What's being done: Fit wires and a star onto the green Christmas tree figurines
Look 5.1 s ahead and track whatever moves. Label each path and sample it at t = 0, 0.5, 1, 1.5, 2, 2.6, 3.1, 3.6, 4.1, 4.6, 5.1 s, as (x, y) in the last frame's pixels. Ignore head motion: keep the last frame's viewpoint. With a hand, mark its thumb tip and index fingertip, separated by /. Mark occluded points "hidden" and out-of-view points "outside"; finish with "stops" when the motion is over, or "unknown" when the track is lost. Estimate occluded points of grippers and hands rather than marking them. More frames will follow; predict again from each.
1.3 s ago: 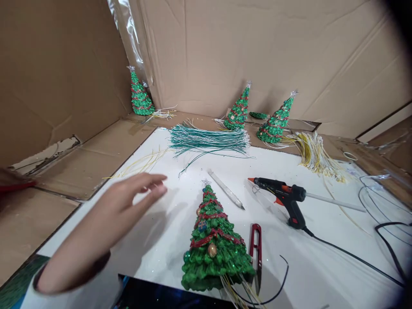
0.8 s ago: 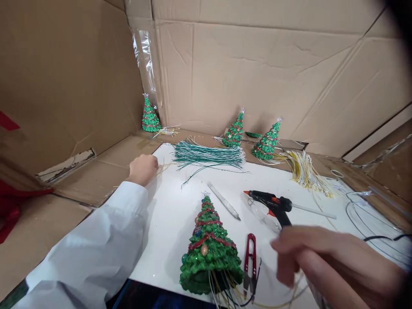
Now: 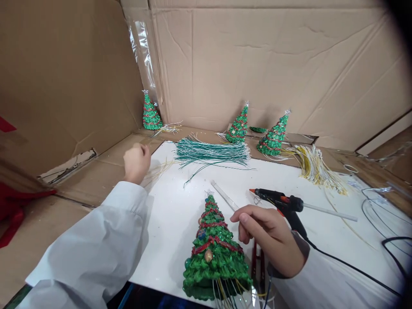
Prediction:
green Christmas tree figurine with red garland: (213, 252) (213, 252) (213, 252) (213, 252) (213, 252) (213, 252) (223, 255) (228, 256) stops
yellow and white LED wire: hidden (128, 114) (209, 200) (234, 183) (222, 180) (242, 169) (232, 176) (235, 185) (241, 193) stops
left hand: (152, 148)/(147, 147) (143, 112)/(114, 92) (212, 129)/(208, 131) (213, 148)/(207, 149) (206, 143)/(203, 146) (211, 215)/(235, 190) (204, 249)/(235, 230) (212, 249)/(234, 228) (212, 252)/(238, 226) (211, 250)/(238, 224) (211, 251)/(237, 228)
right hand: (239, 213)/(231, 226) (248, 202)/(239, 203) (239, 186)/(219, 193) (241, 194)/(235, 202) (228, 209)/(226, 203) (235, 205)/(236, 205) (230, 209)/(231, 208) (232, 212)/(233, 212) (234, 212)/(237, 219) (231, 212)/(236, 219) (227, 212)/(232, 219)

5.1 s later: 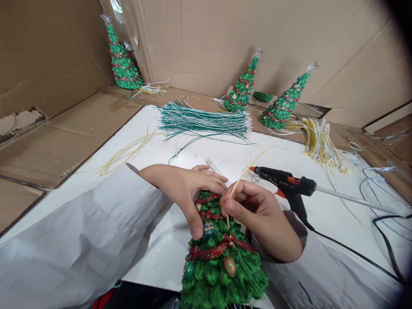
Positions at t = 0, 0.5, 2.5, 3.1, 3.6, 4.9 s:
green Christmas tree figurine with red garland: (219, 251) (217, 250) (221, 268) (220, 249) (218, 262) (215, 263)
yellow and white LED wire: (243, 175) (256, 174) (217, 192) (225, 193) (230, 219) (231, 225)
left hand: (196, 243)/(229, 213) (198, 254)/(227, 215) (238, 238)/(218, 224) (240, 250)/(223, 218) (237, 229)/(225, 221) (234, 236)/(222, 226)
right hand: (220, 203)/(226, 208) (222, 226)/(228, 228) unknown

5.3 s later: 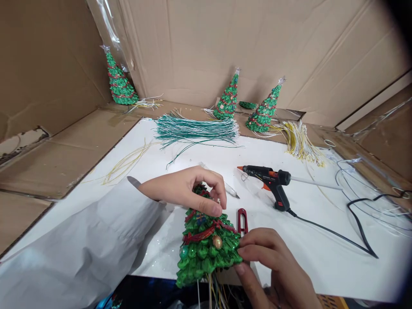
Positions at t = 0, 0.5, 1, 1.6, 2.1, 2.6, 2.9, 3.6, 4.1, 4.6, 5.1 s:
black and orange hot glue gun: (272, 179) (272, 179) (272, 179) (272, 179) (272, 179) (307, 213) (303, 244) (295, 239) (294, 242) (296, 245) (290, 191)
left hand: (224, 216)/(222, 214) (225, 206)/(215, 206) (226, 213)/(218, 213) (224, 214)/(217, 214) (221, 215)/(213, 213) (217, 208)/(208, 202) (217, 211)/(208, 203) (218, 211)/(208, 204) (217, 212)/(208, 204) (214, 212)/(208, 204) (211, 200)/(206, 194)
right hand: (241, 259)/(241, 258) (240, 259)/(239, 258) (242, 259)/(241, 258) (272, 254)/(268, 246) (272, 198)/(273, 191) (274, 215)/(278, 221) (275, 229)/(284, 242) (281, 229)/(291, 240) (282, 233)/(292, 245) (288, 240)/(292, 248) (275, 195)/(281, 205)

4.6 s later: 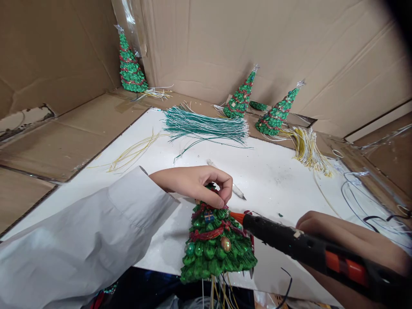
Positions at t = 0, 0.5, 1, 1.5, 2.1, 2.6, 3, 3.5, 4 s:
green Christmas tree figurine with red garland: (214, 236) (215, 234) (220, 231) (214, 229) (219, 232) (219, 232) (221, 236) stops
black and orange hot glue gun: (315, 254) (301, 197) (306, 200) stops
left hand: (226, 211)/(220, 202) (225, 199)/(222, 192) (227, 273)/(236, 207) (228, 265)/(236, 211) (227, 259)/(235, 212) (230, 261)/(233, 212) (234, 272)/(233, 216) stops
right hand: (301, 247)/(304, 255) (283, 199)/(287, 210) (309, 251)/(313, 245) (212, 261)/(206, 264) (229, 269)/(205, 258) (228, 268)/(209, 260) (232, 269)/(206, 270) (237, 276)/(208, 263) (240, 279)/(208, 245)

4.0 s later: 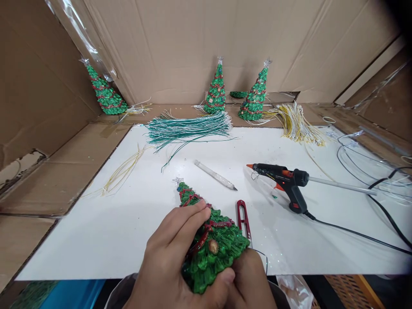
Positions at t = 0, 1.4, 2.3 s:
right hand: (215, 272)/(195, 245) (213, 268)/(194, 259) (213, 263)/(203, 273)

